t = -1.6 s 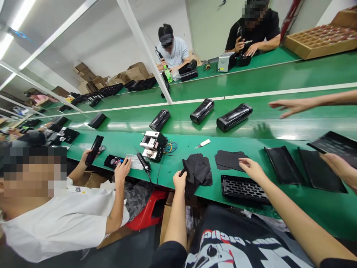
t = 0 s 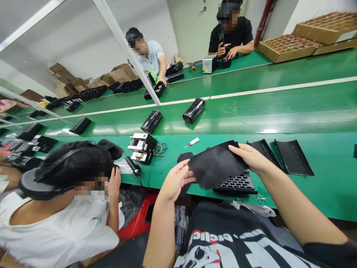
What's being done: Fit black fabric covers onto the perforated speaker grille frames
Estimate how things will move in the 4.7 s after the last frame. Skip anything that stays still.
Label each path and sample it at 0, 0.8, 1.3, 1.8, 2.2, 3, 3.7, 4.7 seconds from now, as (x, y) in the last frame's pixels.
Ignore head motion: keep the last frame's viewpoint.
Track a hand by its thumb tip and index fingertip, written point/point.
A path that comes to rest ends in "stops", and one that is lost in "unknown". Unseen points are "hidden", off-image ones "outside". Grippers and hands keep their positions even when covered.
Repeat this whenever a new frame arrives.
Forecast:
black fabric cover: (218, 165) (220, 157) (220, 157) hidden hidden hidden hidden hidden
black fabric cover: hidden (182, 178) (185, 174) (187, 160) (206, 163) hidden (220, 153) (225, 146)
black fabric cover: hidden hidden hidden hidden hidden hidden (186, 180) (208, 172)
left hand: (187, 168)/(190, 161) (185, 187)/(183, 184) (185, 183)/(182, 178) (188, 169)/(182, 165) (197, 163)/(199, 159) (190, 182)/(184, 161) (187, 187)/(180, 186) (203, 178)/(203, 174)
right hand: (229, 149)/(226, 154) (191, 180)/(190, 167) (197, 172)/(195, 167) (203, 160)/(202, 162) (217, 161)/(211, 163) (269, 171)/(244, 165) (232, 158)/(234, 152) (210, 164)/(208, 170)

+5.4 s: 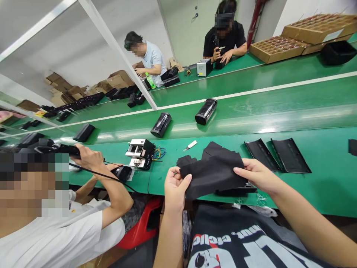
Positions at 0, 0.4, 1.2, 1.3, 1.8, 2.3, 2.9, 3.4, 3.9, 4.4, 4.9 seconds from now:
black fabric cover: (213, 175) (221, 182) (219, 155) (219, 153) (219, 153) (219, 153) (219, 153) (219, 153) (219, 153) hidden hidden
black fabric cover: hidden hidden (187, 167) (187, 167) (186, 166) (187, 162) (218, 182) (231, 186) (229, 185) (220, 155) (219, 153)
black fabric cover: hidden hidden hidden hidden hidden hidden hidden (189, 162) (189, 162) (189, 162) (187, 171)
right hand: (233, 171)/(223, 166) (248, 177)/(233, 167) (229, 159)/(231, 154) (232, 161)/(234, 154) (225, 163)/(223, 160) (214, 169)/(212, 166) (227, 172)/(220, 171) (261, 179)/(251, 178) (260, 175)/(248, 175) (232, 159)/(234, 154) (226, 162)/(225, 159)

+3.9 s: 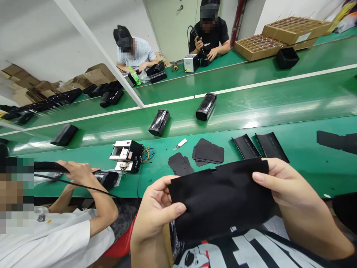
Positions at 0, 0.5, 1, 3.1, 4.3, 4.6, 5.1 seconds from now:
black fabric cover: (221, 199) (210, 153) (209, 152) (209, 152) hidden hidden hidden
black fabric cover: (180, 164) (180, 164) (176, 175) (221, 205) (201, 154) (204, 155) (202, 151)
left hand: (184, 206)/(179, 181) (184, 177)/(178, 177) (178, 178)/(177, 177) (173, 205)/(167, 172) (176, 174)/(172, 171) (183, 181)/(178, 181) (173, 169)/(172, 167)
right hand: (250, 176)/(238, 176) (221, 156)/(223, 151) (216, 160)/(214, 157) (250, 171)/(240, 158) (216, 146)/(216, 150) (219, 157)/(220, 151) (204, 165)/(202, 163)

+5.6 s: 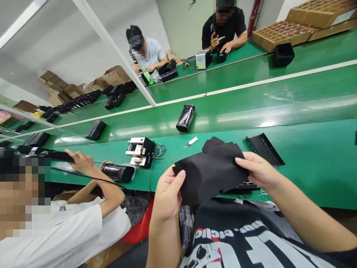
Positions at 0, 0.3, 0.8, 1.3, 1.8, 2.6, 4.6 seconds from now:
black fabric cover: (211, 173) (224, 189) (223, 190) (220, 152) (220, 149) (220, 149) hidden
black fabric cover: (193, 160) (193, 160) (193, 160) (193, 160) (193, 178) (227, 196) hidden
left hand: (187, 174)/(188, 162) (181, 187)/(182, 166) (181, 194)/(182, 168) (194, 177)/(187, 175) (196, 174)/(195, 170) (188, 188)/(183, 162) unknown
right hand: (235, 162)/(227, 165) (266, 176)/(256, 190) (270, 181)/(250, 174) (231, 156)/(231, 151) (221, 162)/(219, 160) (248, 169)/(233, 158) (312, 180)/(297, 175)

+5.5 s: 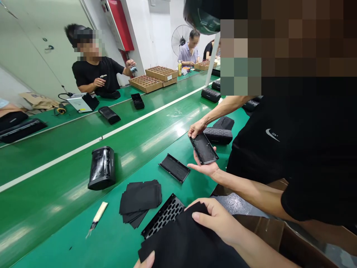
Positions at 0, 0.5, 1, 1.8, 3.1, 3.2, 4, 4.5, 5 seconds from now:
black fabric cover: (187, 242) (187, 249) (183, 251) (180, 259) outside outside (141, 200) hidden hidden
right hand: (193, 218)/(185, 212) (193, 221)/(185, 215) (194, 214)/(187, 207) (199, 213)/(189, 203) (201, 217)/(191, 204) (203, 221)/(193, 207) (156, 192)/(155, 185) (146, 201)/(155, 186) (144, 201)/(147, 190)

